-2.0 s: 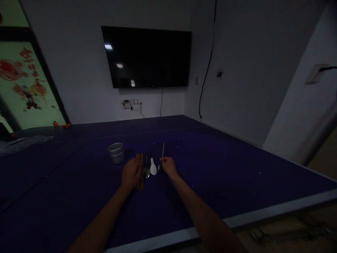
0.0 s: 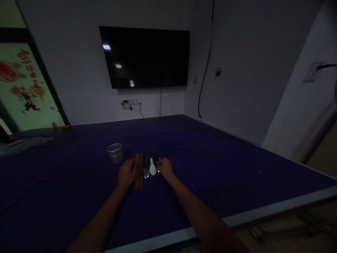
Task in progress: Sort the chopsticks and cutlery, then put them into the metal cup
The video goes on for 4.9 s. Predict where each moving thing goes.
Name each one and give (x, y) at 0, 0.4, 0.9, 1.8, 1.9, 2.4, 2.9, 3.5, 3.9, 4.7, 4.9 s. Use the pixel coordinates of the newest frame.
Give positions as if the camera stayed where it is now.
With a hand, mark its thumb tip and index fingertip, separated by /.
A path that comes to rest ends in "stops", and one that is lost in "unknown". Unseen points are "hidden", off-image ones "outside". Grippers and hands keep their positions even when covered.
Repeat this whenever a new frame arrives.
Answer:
metal cup: (115, 153) (115, 153) (115, 153) (159, 148) (165, 148) (168, 151) stops
left hand: (136, 164)/(137, 162) (125, 161)/(125, 152) (117, 160)/(117, 152) (147, 164)/(150, 156) (143, 162)/(144, 156) (130, 163)/(129, 166) (137, 166)/(135, 168) (138, 167)/(136, 168) (138, 168)/(136, 168) (136, 167)/(129, 170) (136, 169)/(131, 172)
right hand: (160, 166)/(156, 165) (160, 160)/(157, 159) (158, 158)/(155, 157) (157, 155)/(165, 142) (160, 154)/(170, 142) (164, 156)/(175, 145) (163, 151)/(171, 142) (150, 166)/(151, 168) stops

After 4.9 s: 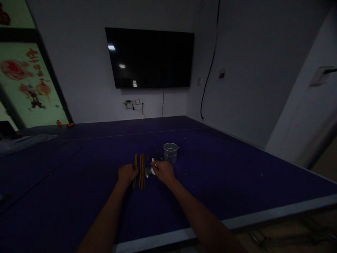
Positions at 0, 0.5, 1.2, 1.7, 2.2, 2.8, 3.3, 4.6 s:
pair of wooden chopsticks: (135, 171) (134, 170) (145, 156) (160, 155) (187, 146) (180, 144) stops
left hand: (137, 168)/(133, 171) (137, 169)/(134, 172) (144, 162)/(143, 164) (156, 168)/(154, 169) (142, 161)/(142, 168) (138, 159)/(139, 166) (138, 160)/(136, 162) (141, 167)/(137, 171)
right hand: (152, 165)/(152, 166) (152, 164)/(152, 166) (151, 159)/(149, 160) (158, 156)/(153, 159) (183, 145)/(178, 145) (177, 145)/(176, 143) (177, 149)/(178, 143) (153, 161)/(155, 168)

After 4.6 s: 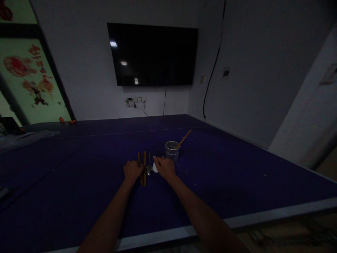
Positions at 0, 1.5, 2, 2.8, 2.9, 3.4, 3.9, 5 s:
pair of wooden chopsticks: (140, 168) (150, 152) (161, 150) (181, 125) (181, 126) (174, 135) (169, 136) (166, 137)
left hand: (142, 165)/(138, 169) (148, 159)/(146, 159) (154, 163)/(152, 159) (150, 159)/(148, 155) (149, 159)/(147, 155) (146, 158)/(145, 156) (145, 158)/(144, 157) (144, 162)/(141, 166)
right hand: (154, 159)/(157, 166) (152, 157)/(150, 159) (160, 152)/(159, 156) (182, 122)/(180, 126) (181, 123)/(179, 127) (173, 137)/(173, 140) (171, 139)/(171, 141) (151, 147)/(151, 149)

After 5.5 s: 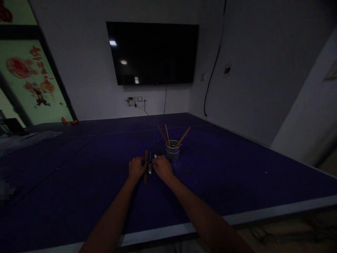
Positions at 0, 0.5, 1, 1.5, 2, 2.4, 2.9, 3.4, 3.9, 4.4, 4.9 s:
pair of wooden chopsticks: (146, 167) (143, 166) (143, 165) (142, 165) (141, 165) (153, 151) (195, 141) (190, 136) (184, 137) stops
left hand: (146, 163)/(144, 162) (143, 163)/(139, 166) (144, 164)/(139, 165) (142, 164)/(139, 166) (141, 165)/(139, 167) (150, 159)/(148, 160) (149, 158)/(148, 157) (143, 155)/(142, 158) stops
right hand: (154, 162)/(153, 164) (153, 162)/(153, 165) (153, 162)/(152, 164) (153, 161)/(152, 165) (153, 162)/(151, 164) (151, 155)/(150, 159) (188, 142)/(182, 141) (188, 137)/(184, 139) (180, 142)/(181, 141) (180, 143)/(186, 140) (183, 145)/(181, 142)

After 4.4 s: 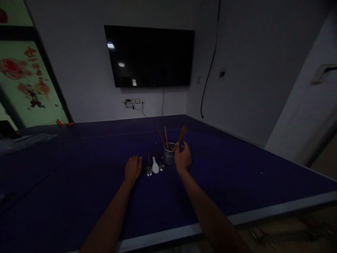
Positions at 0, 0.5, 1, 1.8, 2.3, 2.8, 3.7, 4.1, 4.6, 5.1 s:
metal spoon: (149, 167) (149, 167) (149, 167) (148, 165) (149, 165) (147, 164) (163, 149) (184, 141) stops
left hand: (141, 158)/(140, 161) (141, 159)/(140, 162) (143, 161)/(141, 166) (152, 169)/(144, 169) (152, 172)/(145, 168) (149, 168)/(143, 168) (156, 167)/(155, 157) (153, 165)/(152, 157) (152, 166)/(151, 164) (152, 167)/(151, 166)
right hand: (177, 144)/(184, 142) (181, 147)/(179, 144) (182, 147)/(179, 145) (166, 152)/(162, 148) (158, 158)/(154, 155) (158, 158)/(153, 155) (163, 150)/(159, 151) (184, 143)/(180, 144) stops

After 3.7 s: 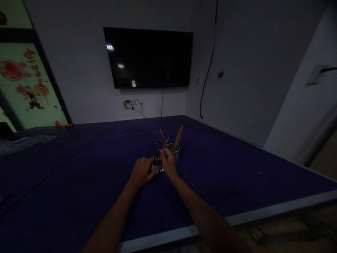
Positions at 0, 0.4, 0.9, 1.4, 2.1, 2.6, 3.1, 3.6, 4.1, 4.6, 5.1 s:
metal spoon: (162, 150) (183, 142) (183, 143) (183, 141) (179, 142) (179, 142) (178, 142) (178, 141) (178, 141) hidden hidden
white ceramic spoon: (155, 169) (155, 169) (155, 169) (155, 169) (155, 169) (155, 169) (156, 167) (155, 166) (155, 153) (175, 144) (175, 145)
left hand: (155, 169)/(155, 158) (152, 166)/(152, 158) (151, 167)/(151, 165) (152, 168)/(151, 167) (152, 169)/(150, 169) (152, 169)/(151, 169) (157, 174)/(159, 166) (157, 174)/(159, 168) (156, 169)/(158, 158) stops
right hand: (162, 151)/(159, 152) (183, 144)/(179, 145) (181, 145)/(180, 146) (181, 145)/(178, 147) (177, 147)/(176, 148) (178, 146)/(178, 143) (179, 145)/(177, 142) (179, 146)/(177, 139) (155, 155)/(153, 157) (176, 147)/(173, 148) (176, 146)/(173, 148)

